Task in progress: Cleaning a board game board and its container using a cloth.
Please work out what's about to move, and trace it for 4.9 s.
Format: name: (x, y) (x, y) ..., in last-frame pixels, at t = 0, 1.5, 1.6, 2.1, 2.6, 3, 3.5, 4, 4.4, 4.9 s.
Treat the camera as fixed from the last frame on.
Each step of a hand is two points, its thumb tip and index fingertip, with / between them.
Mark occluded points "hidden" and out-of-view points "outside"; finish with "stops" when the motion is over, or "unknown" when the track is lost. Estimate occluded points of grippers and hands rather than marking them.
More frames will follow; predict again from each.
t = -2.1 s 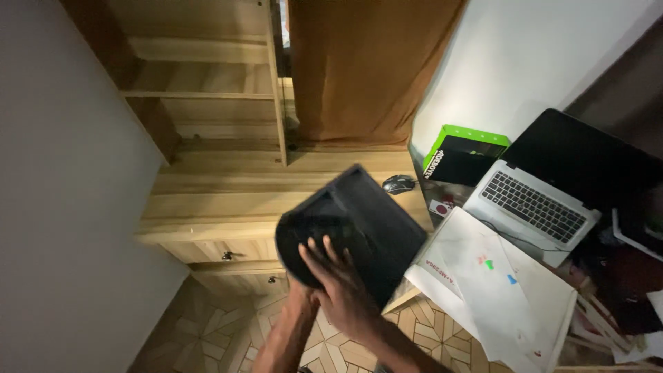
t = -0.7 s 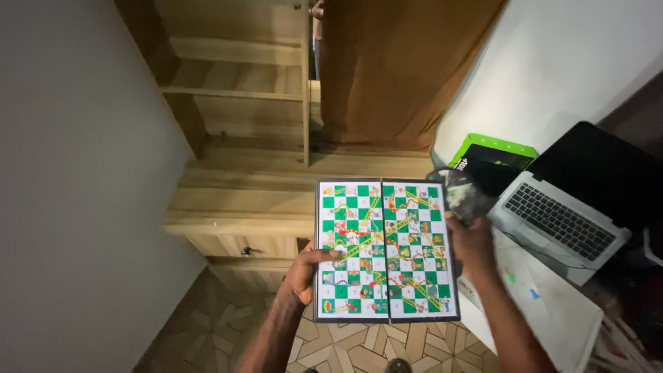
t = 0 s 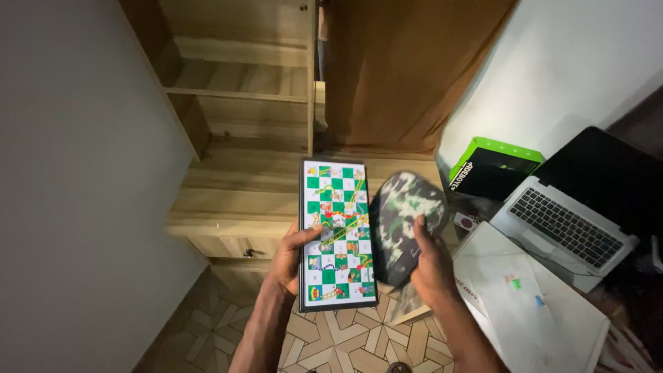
folding snakes and ladders board: (340, 235) (499, 267) (517, 259) (533, 262) (453, 239) (373, 202) (352, 217) (362, 203) stops
camouflage cloth pad: (406, 226) (446, 362) (475, 361) (528, 346) (533, 328) (533, 328) (533, 328) (533, 328) (527, 342) (551, 347)
green game piece: (516, 283) (516, 283) (516, 283) (516, 283) (516, 283) (516, 283) (516, 283) (516, 283) (516, 283) (477, 267)
left hand: (319, 229)/(327, 208) (432, 230)/(461, 235) (450, 228)/(478, 233) (484, 259)/(476, 240) (415, 233)/(413, 220) (341, 195)/(356, 196) (315, 220)/(317, 217) (393, 225)/(396, 215) (487, 287)/(505, 286) (488, 282)/(494, 278)
right hand: (418, 221)/(400, 215) (486, 292)/(470, 284) (492, 303)/(475, 296) (528, 318)/(535, 313) (461, 245)/(443, 251) (406, 238)/(402, 240) (387, 239)/(392, 237) (488, 256)/(482, 252) (516, 312)/(521, 297) (538, 320)/(538, 321)

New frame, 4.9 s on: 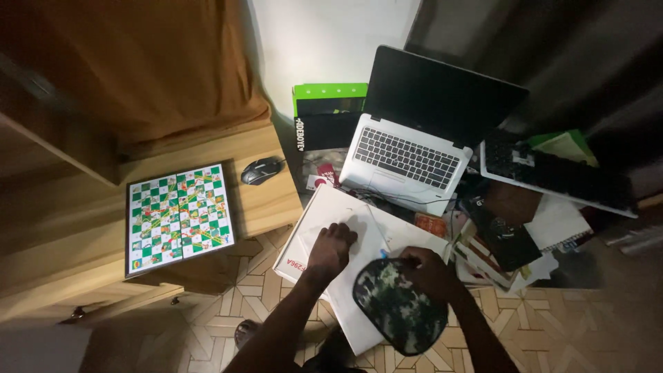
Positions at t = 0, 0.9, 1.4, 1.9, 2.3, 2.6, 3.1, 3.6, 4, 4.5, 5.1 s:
camouflage cloth pad: (400, 306) (389, 270) (389, 270) (389, 270) (389, 270) (389, 270) (393, 295) (394, 248) (284, 221) (194, 224) (156, 231)
green game piece: (324, 244) (266, 234) hidden hidden hidden (182, 217) stops
left hand: (348, 247)/(354, 239) (263, 242)/(262, 233) (178, 238)/(174, 229) (164, 229)/(169, 217) (175, 226)/(170, 222) (248, 219)/(237, 214) (360, 273)/(358, 267) (350, 249)/(344, 250) (268, 211)/(294, 212) (208, 221)/(211, 221) (186, 215)/(198, 209)
right hand: (399, 269)/(402, 268) (385, 232)/(390, 232) (286, 208)/(289, 203) (211, 217)/(210, 211) (239, 220)/(239, 208) (336, 229)/(336, 222) (408, 277)/(413, 259) (406, 236)/(401, 233) (297, 219)/(300, 209) (235, 207)/(242, 202) (180, 221)/(189, 208)

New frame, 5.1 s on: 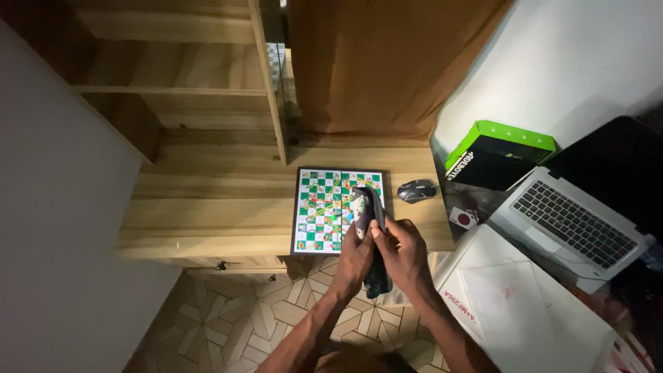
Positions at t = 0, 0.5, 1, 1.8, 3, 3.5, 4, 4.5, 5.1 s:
folding snakes and ladders board: (338, 211) (338, 211) (338, 211) (338, 211) (338, 211) (338, 211) (320, 212) (302, 180) (301, 262)
camouflage cloth pad: (370, 238) (377, 246) (399, 240) (459, 233) (449, 237) (452, 241) (447, 233) (411, 230) (373, 196)
left hand: (372, 226)/(374, 221) (375, 230)/(376, 234) (346, 220)/(329, 210) (396, 218)/(394, 222) (383, 232)/(383, 232) (395, 231)/(387, 214) (361, 231)/(353, 208) (294, 220)/(290, 217) (268, 272)/(275, 252)
right hand: (373, 232)/(376, 220) (380, 241)/(377, 228) (391, 235)/(398, 227) (444, 236)/(445, 232) (432, 237)/(430, 233) (435, 241)/(435, 237) (437, 232)/(425, 230) (377, 219)/(376, 225) (355, 197)/(339, 162)

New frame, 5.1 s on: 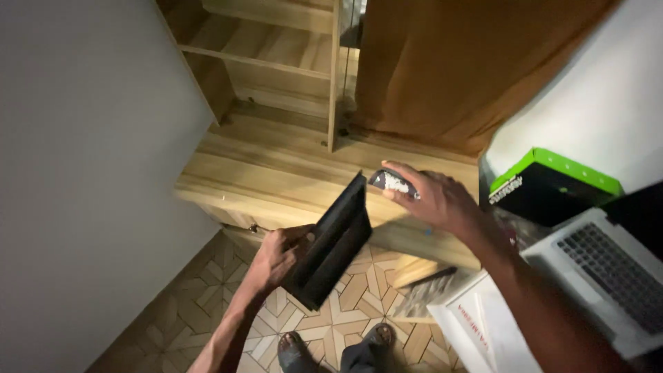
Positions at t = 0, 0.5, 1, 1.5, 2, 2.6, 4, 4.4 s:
folding snakes and ladders board: (329, 242) (335, 262) (331, 280) (325, 284) (333, 289) (337, 286) (312, 283) (323, 286)
camouflage cloth pad: (414, 192) (421, 231) (429, 217) (413, 236) (404, 245) (418, 252) (384, 266) (398, 266)
left hand: (298, 244)/(308, 229) (311, 268)/(310, 252) (320, 263)/(321, 256) (312, 260)/(316, 254) (314, 259)/(303, 276) (287, 255)/(304, 254) (320, 249)/(326, 242) (325, 254)/(330, 248)
right hand: (393, 196)/(386, 161) (387, 223)/(382, 205) (398, 217)/(394, 204) (384, 224)/(368, 204) (376, 236)/(358, 219) (399, 226)/(412, 202) (331, 249)/(343, 241) (338, 246)/(351, 236)

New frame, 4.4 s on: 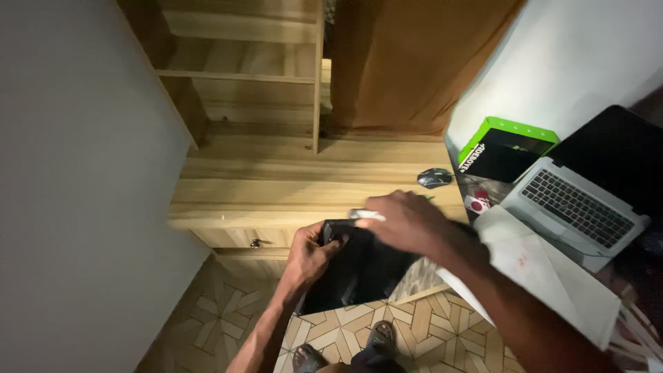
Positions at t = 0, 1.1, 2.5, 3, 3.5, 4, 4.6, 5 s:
folding snakes and ladders board: (352, 265) (347, 260) (394, 283) (430, 289) (435, 292) (437, 294) (448, 313) (431, 295)
camouflage cloth pad: (416, 230) (413, 226) (512, 289) (517, 277) (518, 277) (508, 242) (522, 297) (527, 291)
left hand: (343, 241)/(345, 235) (332, 239)/(333, 230) (349, 257)/(348, 252) (381, 292)/(378, 264) (428, 282)/(414, 272) (432, 294)/(422, 289) (449, 291)/(430, 286) (409, 281)/(403, 276)
right hand: (362, 225)/(368, 216) (373, 225)/(379, 213) (464, 255)/(473, 232) (477, 254)/(480, 225) (466, 241)/(478, 216) (476, 228)/(482, 215) (478, 270)/(480, 240) (465, 240)/(471, 233)

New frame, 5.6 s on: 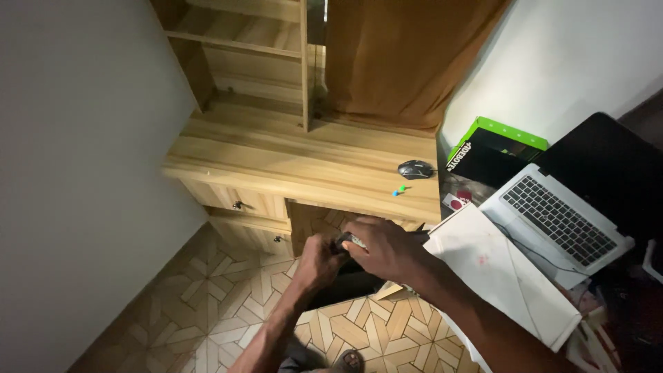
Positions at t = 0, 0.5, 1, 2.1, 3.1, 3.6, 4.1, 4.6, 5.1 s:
folding snakes and ladders board: (354, 278) (350, 280) (348, 269) (345, 264) (346, 268) (353, 262) (348, 254) (351, 252) (363, 256)
camouflage cloth pad: (388, 264) (389, 264) (415, 265) (436, 248) (440, 259) (429, 248) (441, 262) (399, 284) (433, 246)
left hand: (344, 251)/(342, 252) (339, 248)/(331, 248) (337, 241)/(342, 231) (325, 236)/(329, 233) (324, 242)/(327, 234) (334, 251)/(333, 249) (323, 257)/(321, 253) (321, 254)/(324, 248) (326, 266)/(324, 250)
right hand: (347, 244)/(353, 234) (328, 245)/(335, 237) (363, 228)/(375, 219) (399, 228)/(407, 224) (412, 250)/(413, 226) (399, 243)/(398, 222) (429, 214)/(430, 202) (354, 235)/(371, 234) (399, 201)/(405, 199)

